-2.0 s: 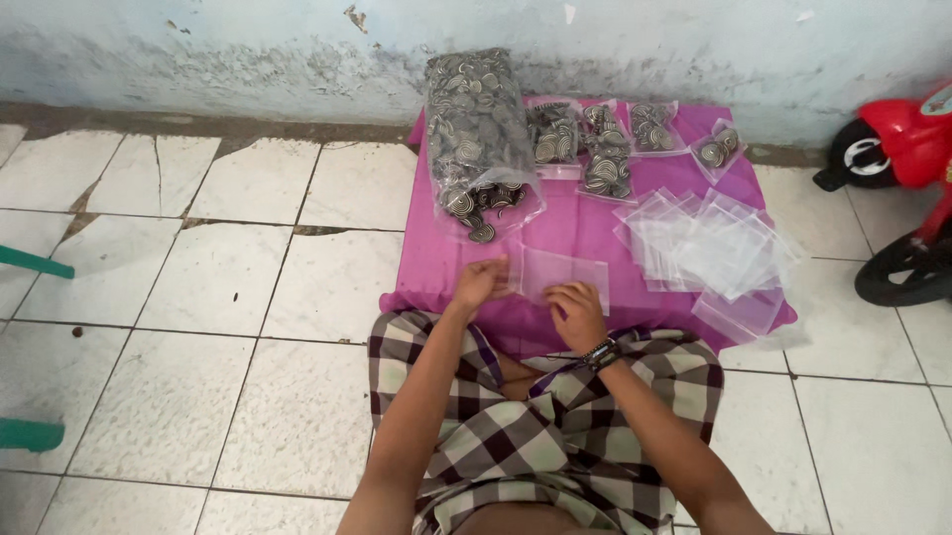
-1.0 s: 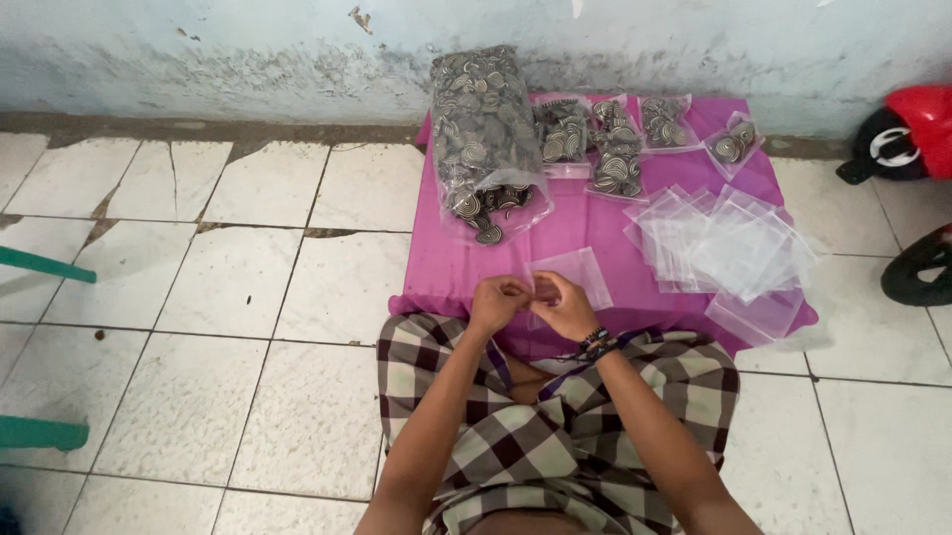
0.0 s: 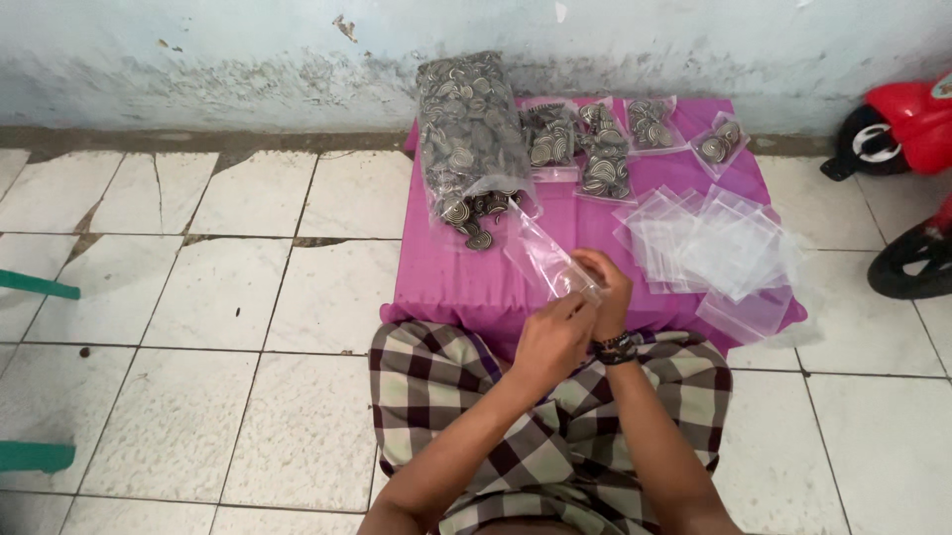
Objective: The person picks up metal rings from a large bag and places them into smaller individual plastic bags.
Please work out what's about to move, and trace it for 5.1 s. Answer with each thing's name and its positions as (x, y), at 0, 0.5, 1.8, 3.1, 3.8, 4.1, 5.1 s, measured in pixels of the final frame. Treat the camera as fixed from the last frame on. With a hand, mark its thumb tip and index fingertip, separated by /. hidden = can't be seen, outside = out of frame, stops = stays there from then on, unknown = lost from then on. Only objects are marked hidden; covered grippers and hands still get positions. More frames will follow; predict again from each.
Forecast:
small clear zip bag: (550, 263) (564, 238) (566, 281) (576, 295) (568, 302) (566, 306) (572, 320)
left hand: (587, 317)/(582, 326) (558, 274)/(550, 265) (503, 270)/(512, 259) (526, 304)/(527, 286) (507, 295)/(507, 276) (500, 299)/(505, 289) (505, 316)/(510, 306)
right hand: (567, 272)/(574, 251) (598, 259)/(604, 244) (588, 300)/(623, 224) (564, 299)/(616, 239) (595, 308)/(624, 237) (573, 315)/(614, 256) (588, 321)/(627, 263)

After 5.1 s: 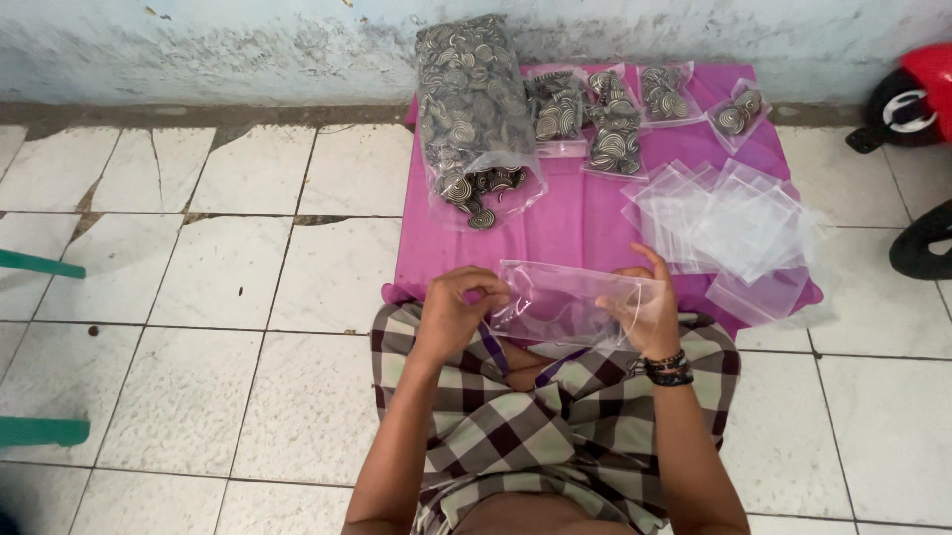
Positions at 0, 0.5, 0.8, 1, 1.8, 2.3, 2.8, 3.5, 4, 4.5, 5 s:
small clear zip bag: (576, 305) (581, 303) (582, 301) (581, 305) (576, 315) (571, 302) (571, 294) (561, 287) (559, 289) (565, 299) (568, 305)
left hand: (506, 302)/(510, 291) (506, 300)/(512, 291) (506, 297)/(514, 290) (504, 294)/(513, 288) (504, 297)/(516, 295) (504, 275)/(511, 272) (504, 275)/(501, 273) (498, 288)/(493, 270) (491, 285)/(490, 283) (477, 283)/(504, 265) (502, 285)/(501, 272)
right hand: (593, 305)/(635, 245) (631, 295)/(659, 314) (639, 316)/(639, 294) (652, 321)/(621, 309) (624, 347)/(606, 296) (607, 341)/(592, 306) (601, 330)/(595, 286) (593, 323)/(591, 277) (593, 333)/(594, 290) (603, 334)/(592, 292) (604, 347)/(588, 315)

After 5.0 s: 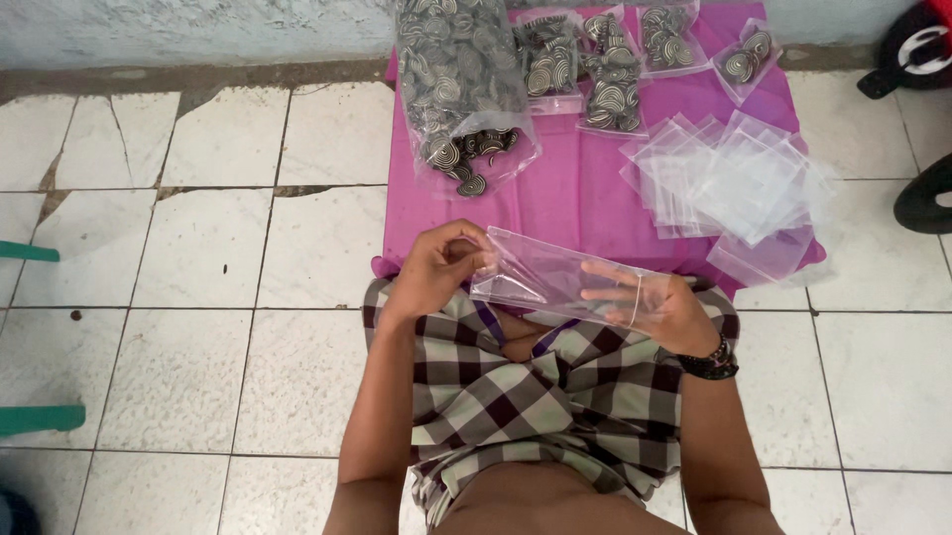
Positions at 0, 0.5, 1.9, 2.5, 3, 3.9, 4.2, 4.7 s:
small clear zip bag: (567, 278) (577, 271) (567, 281) (560, 322) (570, 309) (453, 265) (456, 249) (445, 229)
left hand: (495, 259)/(494, 246) (514, 283)/(501, 246) (502, 278)/(501, 265) (496, 316)/(495, 303) (507, 319)/(499, 264) (488, 272)/(451, 224) (490, 264)/(439, 213) (475, 236)/(425, 188)
right hand: (604, 321)/(587, 288) (613, 312)/(604, 258) (592, 318)/(594, 266) (596, 349)/(592, 296) (600, 338)/(601, 290) (514, 218)/(514, 209) (471, 185)/(476, 165) (479, 194)/(481, 177)

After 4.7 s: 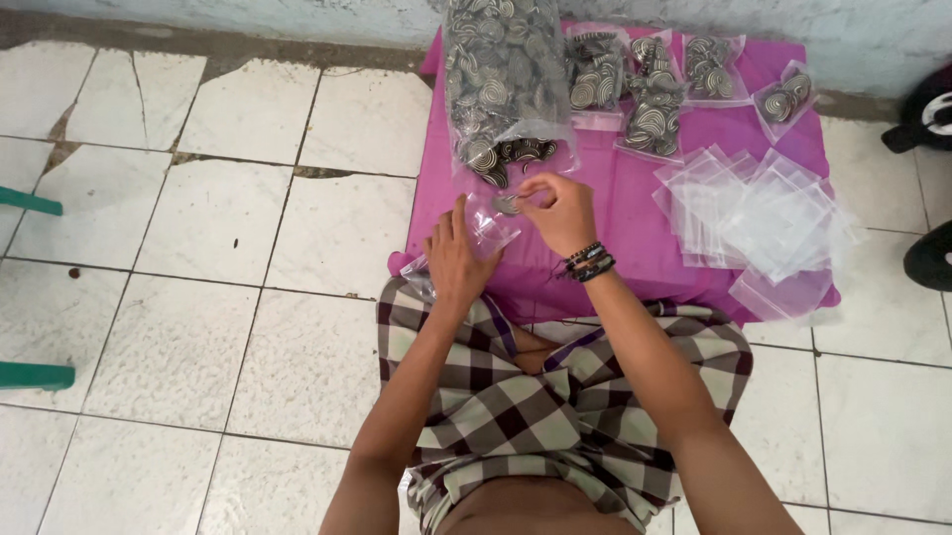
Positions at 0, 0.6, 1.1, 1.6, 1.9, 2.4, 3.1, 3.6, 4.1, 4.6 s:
small clear zip bag: (476, 238) (471, 244) (476, 236) (465, 244) (469, 240) (474, 240) (462, 234) (467, 259) (471, 231) (461, 244)
dark spiral disc: (495, 175) (499, 175) (475, 239) hidden hidden hidden hidden hidden hidden hidden
left hand: (504, 248)/(461, 195) (506, 250)/(447, 203) (516, 245)/(456, 196) (506, 255)/(436, 208) (508, 251)/(441, 206) (509, 250)/(445, 206) (504, 242)/(428, 204) (507, 256)/(428, 231) (509, 225)/(431, 211) (513, 251)/(424, 220)
right hand: (515, 208)/(520, 191) (501, 188)/(501, 181) (506, 207)/(502, 196) (494, 188)/(505, 167) (495, 191)/(506, 167) (508, 169)/(519, 148) (510, 180)/(515, 170) (507, 185)/(506, 172) (476, 223)/(476, 198) (522, 167)/(528, 138)

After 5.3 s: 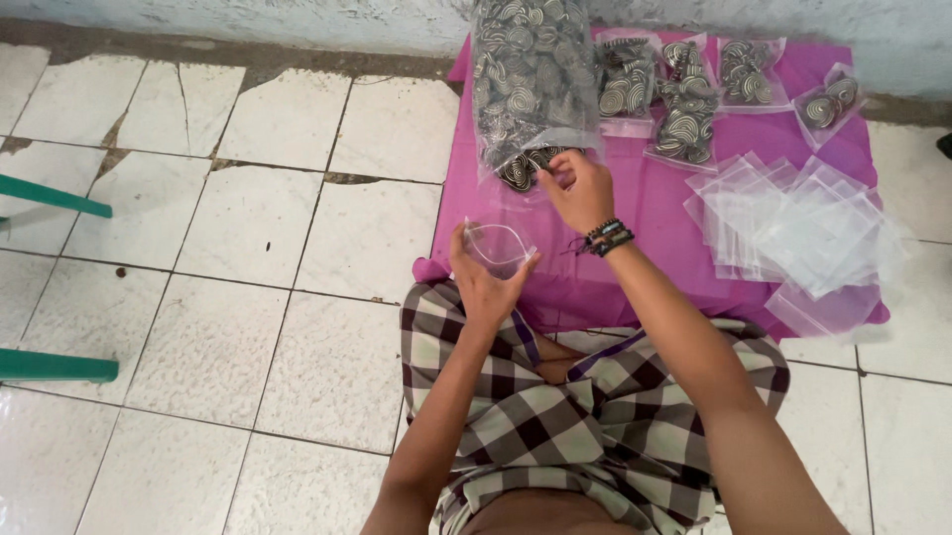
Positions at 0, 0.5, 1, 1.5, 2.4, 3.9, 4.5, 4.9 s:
small clear zip bag: (495, 250) (493, 252) (486, 269) (507, 227) stops
dark spiral disc: hidden hidden hidden (558, 161) (507, 177) hidden hidden hidden
right hand: (541, 172)/(551, 166) (536, 195)/(536, 187) (544, 174)/(563, 153) (564, 169)/(567, 161) (520, 186)/(514, 180) (521, 163)/(515, 152) (510, 185)/(526, 173) (531, 190)/(534, 175)

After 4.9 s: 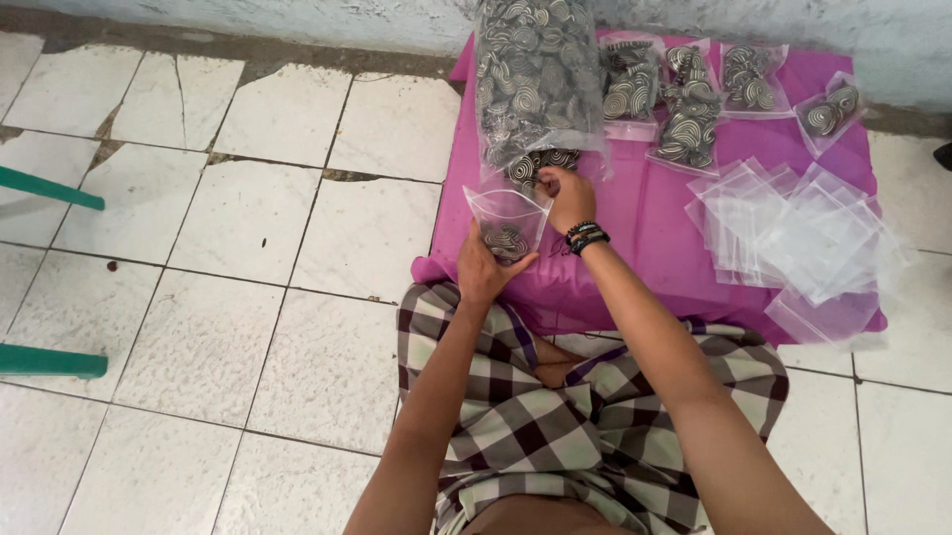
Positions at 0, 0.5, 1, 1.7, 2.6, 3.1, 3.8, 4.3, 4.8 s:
small clear zip bag: (507, 224) (505, 225) (505, 227) (506, 226) (506, 226) (512, 222) (550, 209) (525, 201) (512, 203)
dark spiral disc: (522, 169) (522, 169) (522, 169) (522, 169) (521, 173) (512, 216) (558, 209) (530, 204) (520, 206)
dark spiral disc: hidden hidden hidden hidden hidden hidden hidden (596, 171) (517, 164)
left hand: (537, 254)/(477, 214) (535, 256)/(477, 217) (533, 256)/(478, 218) (536, 257)/(477, 217) (536, 257)/(479, 219) (538, 255)/(484, 218) (538, 252)/(515, 197) (526, 248)/(491, 191) (526, 248)/(479, 193)
right hand: (534, 189)/(537, 175) (536, 182)/(538, 177) (565, 166)/(567, 161) (551, 177)/(553, 169) (534, 169)/(525, 162) (547, 186)/(542, 180) (557, 189)/(559, 186) (615, 175)/(612, 169) (533, 160)/(531, 156)

